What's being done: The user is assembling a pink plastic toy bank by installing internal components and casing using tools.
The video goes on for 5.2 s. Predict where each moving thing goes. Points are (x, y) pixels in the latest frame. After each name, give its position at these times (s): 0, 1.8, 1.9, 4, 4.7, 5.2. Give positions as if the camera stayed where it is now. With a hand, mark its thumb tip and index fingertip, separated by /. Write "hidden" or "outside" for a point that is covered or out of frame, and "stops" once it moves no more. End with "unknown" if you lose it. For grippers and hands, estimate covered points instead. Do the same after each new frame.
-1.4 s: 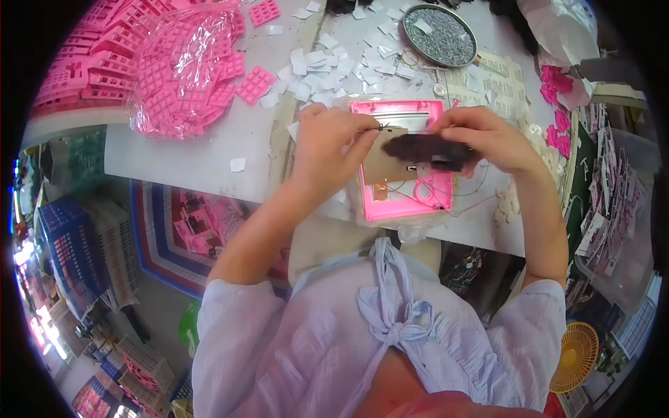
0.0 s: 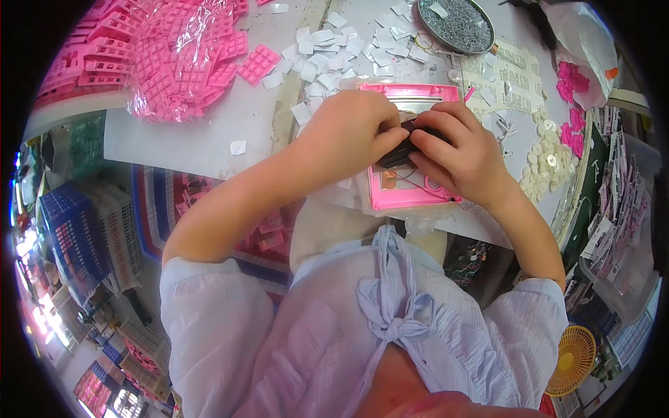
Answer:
black plastic slot component: (406, 144) (412, 130) (411, 127) (417, 129) stops
gray electric screwdriver: (588, 27) (588, 27) (588, 27) (598, 42) (587, 62) (591, 210)
left hand: (396, 134)/(388, 128) (402, 102)/(399, 96) (399, 103)/(398, 96) (459, 23)/(454, 23) (475, 33)/(467, 31) (415, 159)/(418, 150)
right hand: (419, 153)/(417, 136) (428, 151)/(430, 114) (426, 151)/(429, 115) unknown

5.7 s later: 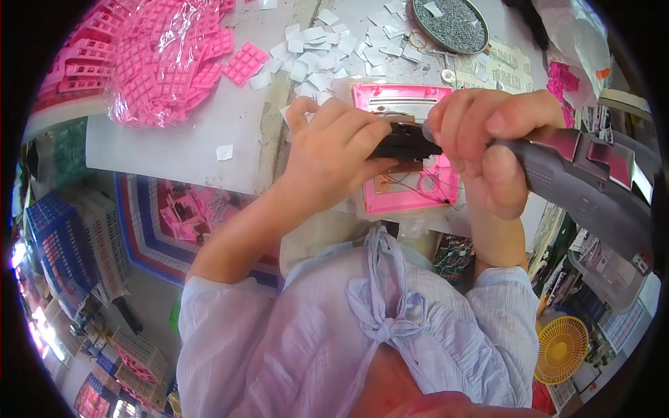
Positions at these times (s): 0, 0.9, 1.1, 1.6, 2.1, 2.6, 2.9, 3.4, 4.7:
pink toy bank casing: (408, 159) (408, 159) (408, 159) (408, 159) (408, 159) (408, 159) (408, 159) (408, 159) (181, 248)
black plastic slot component: (402, 143) (403, 136) (413, 110) (407, 102) (405, 98) (405, 98) (405, 98) (405, 98) (168, 222)
gray electric screwdriver: (559, 167) (572, 103) (572, 103) (572, 103) (572, 103) (590, 51) (610, 123) (608, 158) (617, 85)
left hand: (387, 163)/(390, 127) (393, 157)/(388, 123) (388, 144)/(375, 99) (392, 151)/(389, 106) (402, 50)/(392, 39) (447, 25)/(434, 20) (451, 78)/(449, 66) (429, 123)/(432, 119) (159, 236)/(145, 195)
right hand: (483, 158)/(503, 117) (421, 163)/(421, 70) (426, 122)/(419, 95) (427, 104)/(421, 75) (469, 115)/(485, 83) (582, 40)/outside (594, 95)/(589, 50) (590, 156)/(592, 94) (554, 75)/(558, 74)

